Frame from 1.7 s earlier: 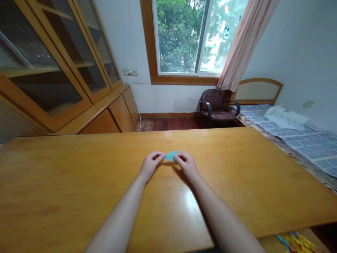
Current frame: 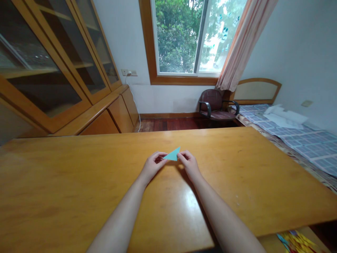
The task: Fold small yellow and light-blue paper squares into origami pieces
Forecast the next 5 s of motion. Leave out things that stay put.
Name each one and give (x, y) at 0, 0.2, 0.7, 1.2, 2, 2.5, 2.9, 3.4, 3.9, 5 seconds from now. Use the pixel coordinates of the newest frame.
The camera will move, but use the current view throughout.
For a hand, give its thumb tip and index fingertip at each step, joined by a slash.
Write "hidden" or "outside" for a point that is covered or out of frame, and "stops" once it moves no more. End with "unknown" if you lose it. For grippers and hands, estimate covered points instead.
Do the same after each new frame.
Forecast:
left hand: (168, 160)/(168, 157) (169, 161)/(169, 154) (169, 161)/(170, 154) (169, 161)/(170, 155) (169, 161)/(170, 155) (168, 160)/(169, 153) (168, 159)/(169, 153) (168, 160)/(169, 153) (167, 158)/(170, 156) (163, 154)/(164, 156)

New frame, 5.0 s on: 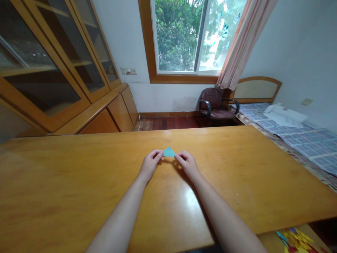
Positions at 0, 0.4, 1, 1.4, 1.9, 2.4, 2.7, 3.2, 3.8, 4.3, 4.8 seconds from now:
right hand: (175, 156)/(175, 160) (175, 156)/(175, 159) (175, 157)/(175, 160) (175, 156)/(175, 156) (175, 158)/(172, 154) (173, 159)/(172, 159) (173, 160)/(172, 160) (174, 160)/(171, 160) (172, 164)/(169, 162) (167, 168)/(166, 169) (173, 161)/(171, 161)

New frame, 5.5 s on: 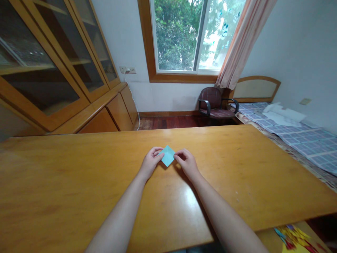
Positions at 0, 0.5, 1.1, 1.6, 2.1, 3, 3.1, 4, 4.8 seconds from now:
left hand: (165, 154)/(163, 151) (164, 154)/(163, 151) (163, 158)/(167, 156) (166, 160)/(167, 156) (169, 159)/(166, 158) (170, 160)/(166, 159) stops

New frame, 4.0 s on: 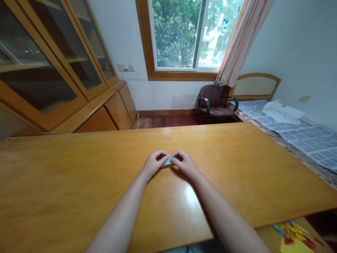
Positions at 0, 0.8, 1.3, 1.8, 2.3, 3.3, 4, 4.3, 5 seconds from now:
light-blue origami paper: (168, 160) (169, 161) (170, 161) (170, 159) (170, 162) (173, 156) stops
right hand: (172, 159)/(172, 159) (172, 158)/(173, 157) (173, 158)/(173, 156) (173, 157)/(173, 155) (171, 157)/(171, 159) (176, 152)/(176, 155) (178, 151)/(178, 153) (178, 151)/(178, 152) (175, 153)/(175, 155)

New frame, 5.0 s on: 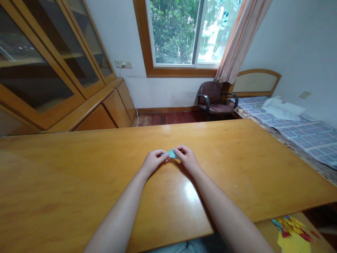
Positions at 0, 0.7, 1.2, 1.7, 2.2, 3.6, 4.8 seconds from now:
light-blue origami paper: (172, 153) (172, 154) (172, 153) (172, 152) (172, 155) (173, 152) (167, 147)
left hand: (169, 155)/(169, 158) (169, 156)/(168, 158) (167, 153)/(166, 155) (166, 152)/(167, 155) (169, 156)/(169, 159) (168, 154)/(167, 157) (164, 150)/(163, 155)
right hand: (174, 150)/(174, 152) (174, 151)/(174, 153) (175, 149)/(175, 152) (176, 149)/(175, 151) (174, 151)/(174, 153) (170, 156)/(170, 148) (176, 150)/(179, 143)

